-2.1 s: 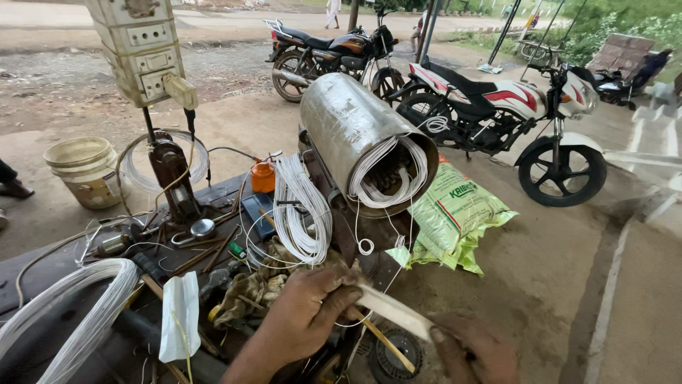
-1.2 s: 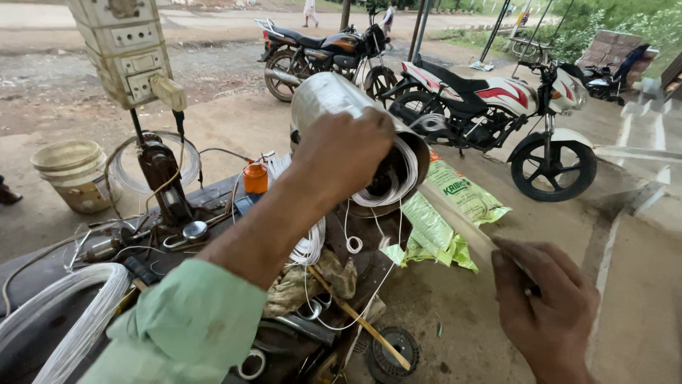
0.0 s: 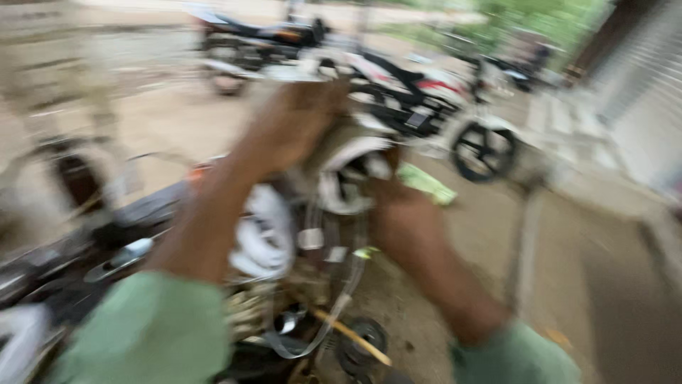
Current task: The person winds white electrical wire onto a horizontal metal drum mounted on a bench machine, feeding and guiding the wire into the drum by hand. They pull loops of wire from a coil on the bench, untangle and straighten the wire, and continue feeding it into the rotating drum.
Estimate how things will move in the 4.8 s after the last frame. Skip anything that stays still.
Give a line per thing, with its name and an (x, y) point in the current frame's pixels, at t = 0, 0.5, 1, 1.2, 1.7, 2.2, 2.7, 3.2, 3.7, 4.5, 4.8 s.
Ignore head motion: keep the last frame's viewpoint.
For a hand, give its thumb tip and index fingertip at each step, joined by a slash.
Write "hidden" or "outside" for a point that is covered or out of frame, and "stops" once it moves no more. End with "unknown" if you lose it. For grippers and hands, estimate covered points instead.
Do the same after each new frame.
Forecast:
steel motor drum on swivel stand: (346, 144) (322, 143) (332, 140) (331, 141) (330, 142) (322, 137) (321, 143) stops
folded white insulation paper strip: (117, 363) (117, 363) (117, 363) (117, 363) (117, 363) (117, 363) (117, 363) (121, 376) (69, 306) (331, 346) (332, 329)
left hand: (340, 90)/(347, 107) (327, 92)/(339, 115) (332, 87)/(347, 107) (334, 88)/(346, 108) (341, 95)/(332, 125) (342, 99)/(328, 125) (158, 241)/(142, 234) (141, 346)/(106, 318) (65, 351)/(60, 343) outside/(291, 310) (318, 383)/(319, 333)
right hand: (376, 206)/(363, 184) (375, 206)/(372, 195) (389, 202)/(390, 189) (370, 219)/(362, 184) (369, 192)/(373, 181) (361, 174)/(364, 164) (442, 291)/(443, 278) (382, 360)/(381, 345) outside/(331, 359) (359, 378)/(361, 331) (364, 371)/(368, 348)

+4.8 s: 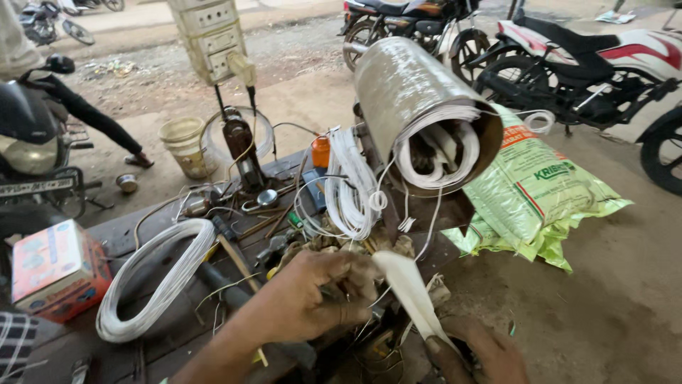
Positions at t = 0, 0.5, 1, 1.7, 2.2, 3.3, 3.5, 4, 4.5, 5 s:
folded white insulation paper strip: (411, 294) (454, 304) (450, 302) (486, 290) (473, 218) (460, 202) (454, 199) (454, 230) (460, 220) (462, 206)
left hand: (371, 315)/(381, 276) (438, 176)/(433, 119) (467, 121)/(497, 101) (392, 140)/(386, 120) (402, 131)/(400, 106) (428, 111)/(422, 107) (423, 115)/(415, 107) (422, 249)/(422, 190) (428, 242)/(423, 166) (423, 236)/(414, 156)
right hand: (432, 339)/(441, 320) (473, 343)/(482, 318) (473, 337)/(476, 305) (499, 324)/(500, 291) (491, 247)/(488, 212) (476, 228)/(473, 194) (470, 227)/(461, 188) (467, 252)/(464, 214) (468, 244)/(459, 203) (468, 219)/(452, 180)

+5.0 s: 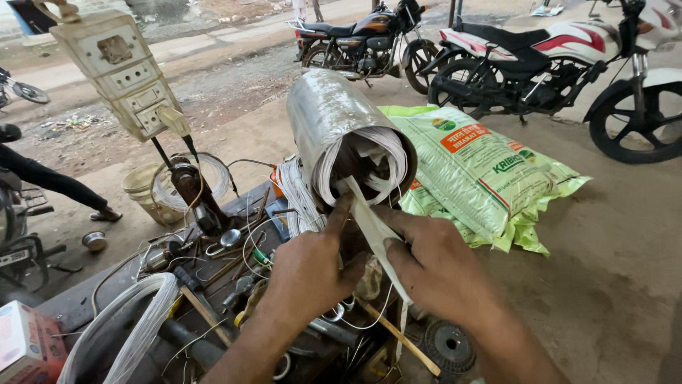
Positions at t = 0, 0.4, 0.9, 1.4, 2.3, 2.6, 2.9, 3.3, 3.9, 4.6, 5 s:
steel motor drum on swivel stand: (347, 133) (347, 133) (347, 133) (347, 133) (361, 129) (366, 117) (326, 122) (307, 128) (334, 122) (330, 121) (328, 120)
folded white insulation paper strip: (375, 235) (362, 214) (352, 199) (348, 196) hidden hidden hidden hidden hidden hidden hidden
left hand: (361, 263)/(340, 186) (361, 260)/(335, 187) (298, 321)/(283, 266) (258, 170)/(257, 166) (271, 155)/(261, 146) (265, 189)/(254, 175) (278, 231)/(274, 217) (342, 272)/(326, 233) (349, 236)/(337, 179) (347, 218)/(341, 163) (349, 216)/(341, 167)
right hand: (392, 243)/(374, 206) (368, 210)/(357, 190) (364, 192)/(365, 181) (351, 189)/(354, 178) (439, 144)/(422, 139) (476, 96)/(475, 100) (365, 108)/(381, 91) (328, 92)/(319, 87) (340, 88)/(330, 86) stops

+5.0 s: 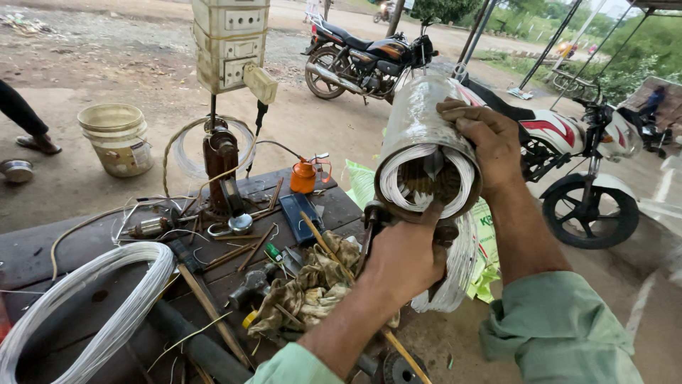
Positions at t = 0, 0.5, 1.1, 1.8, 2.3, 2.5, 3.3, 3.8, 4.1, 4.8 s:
steel motor drum on swivel stand: (428, 147) (434, 150) (454, 171) (465, 177) (463, 174) (460, 177) (459, 174) (458, 174) (463, 177) (463, 177)
white wire coil: (453, 269) (453, 269) (453, 269) (453, 269) (453, 269) (453, 269) (453, 269) (376, 275) (369, 267) (335, 276)
left hand: (435, 250)/(435, 198) (399, 275)/(390, 249) (392, 169)/(376, 156) (443, 237)/(429, 175) (444, 229)/(427, 172) (448, 237)/(426, 175) (321, 247)/(316, 225) (348, 230)/(364, 204) (351, 223)/(368, 197) (325, 231)/(336, 218)
right hand: (466, 127)/(448, 117) (492, 145)/(487, 132) (535, 265)/(533, 249) (476, 336)/(498, 289) (491, 325)/(500, 288) (528, 307)/(549, 284) (491, 210)/(507, 204) (522, 214)/(542, 195) (532, 339)/(558, 318) outside/(407, 383)

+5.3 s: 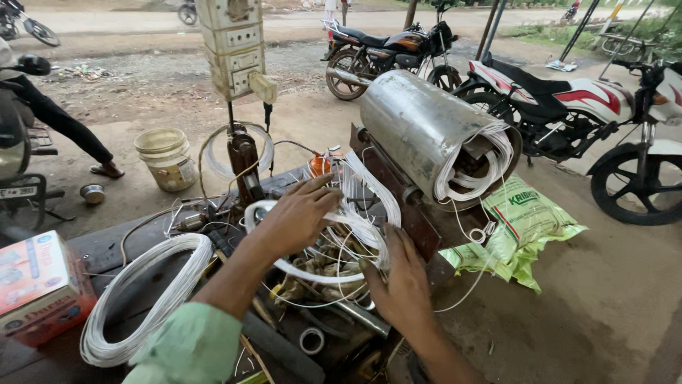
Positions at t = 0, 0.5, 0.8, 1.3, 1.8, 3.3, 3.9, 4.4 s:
white wire coil: (318, 241) (313, 234) (327, 247) (349, 287) (362, 316) (360, 287) (346, 300) (351, 311)
left hand: (326, 217)/(338, 191) (309, 207)/(329, 191) (317, 216)/(319, 205) (338, 248)/(349, 230) (354, 263)/(368, 253) (392, 285)/(388, 267) (382, 284)/(385, 266) (374, 277)/(379, 269)
right hand: (365, 261)/(389, 224) (360, 256)/(368, 236) (372, 256)/(374, 238) (452, 336)/(472, 314) (417, 292)/(430, 262) (404, 273)/(393, 251) (391, 273)/(398, 268) (430, 291)/(414, 288)

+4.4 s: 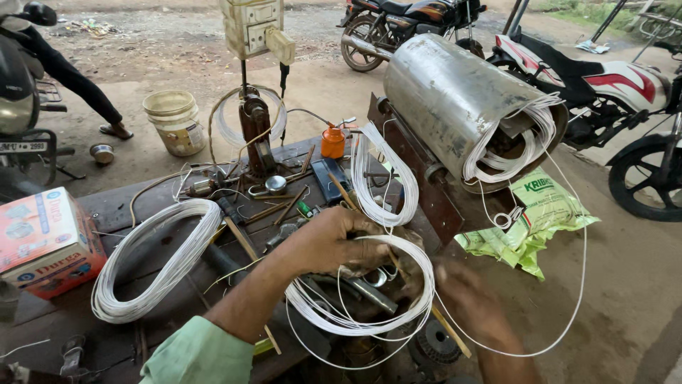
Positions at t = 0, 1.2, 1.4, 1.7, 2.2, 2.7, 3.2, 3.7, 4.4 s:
white wire coil: (360, 285) (368, 318) (367, 308) (366, 307) (389, 274) (392, 268) (381, 266) (384, 240) (403, 235)
white wire coil: (384, 176) (384, 176) (384, 176) (384, 176) (385, 174) (384, 175) (382, 172) (379, 166) (373, 167)
left hand: (386, 253)/(391, 245) (289, 300)/(306, 286) (294, 273)/(308, 282) (329, 170)/(333, 160) (362, 123)/(375, 118) (362, 121)/(379, 117) (352, 121)/(362, 113) (349, 122)/(350, 111) (345, 119)/(343, 114)
right hand: (439, 271)/(423, 266) (459, 302)/(484, 256) (439, 289)/(439, 267) (446, 254)/(434, 259) (460, 241)/(443, 241) (454, 238)/(436, 245) (449, 232)/(433, 238) (445, 190)/(434, 196) (457, 178)/(451, 202)

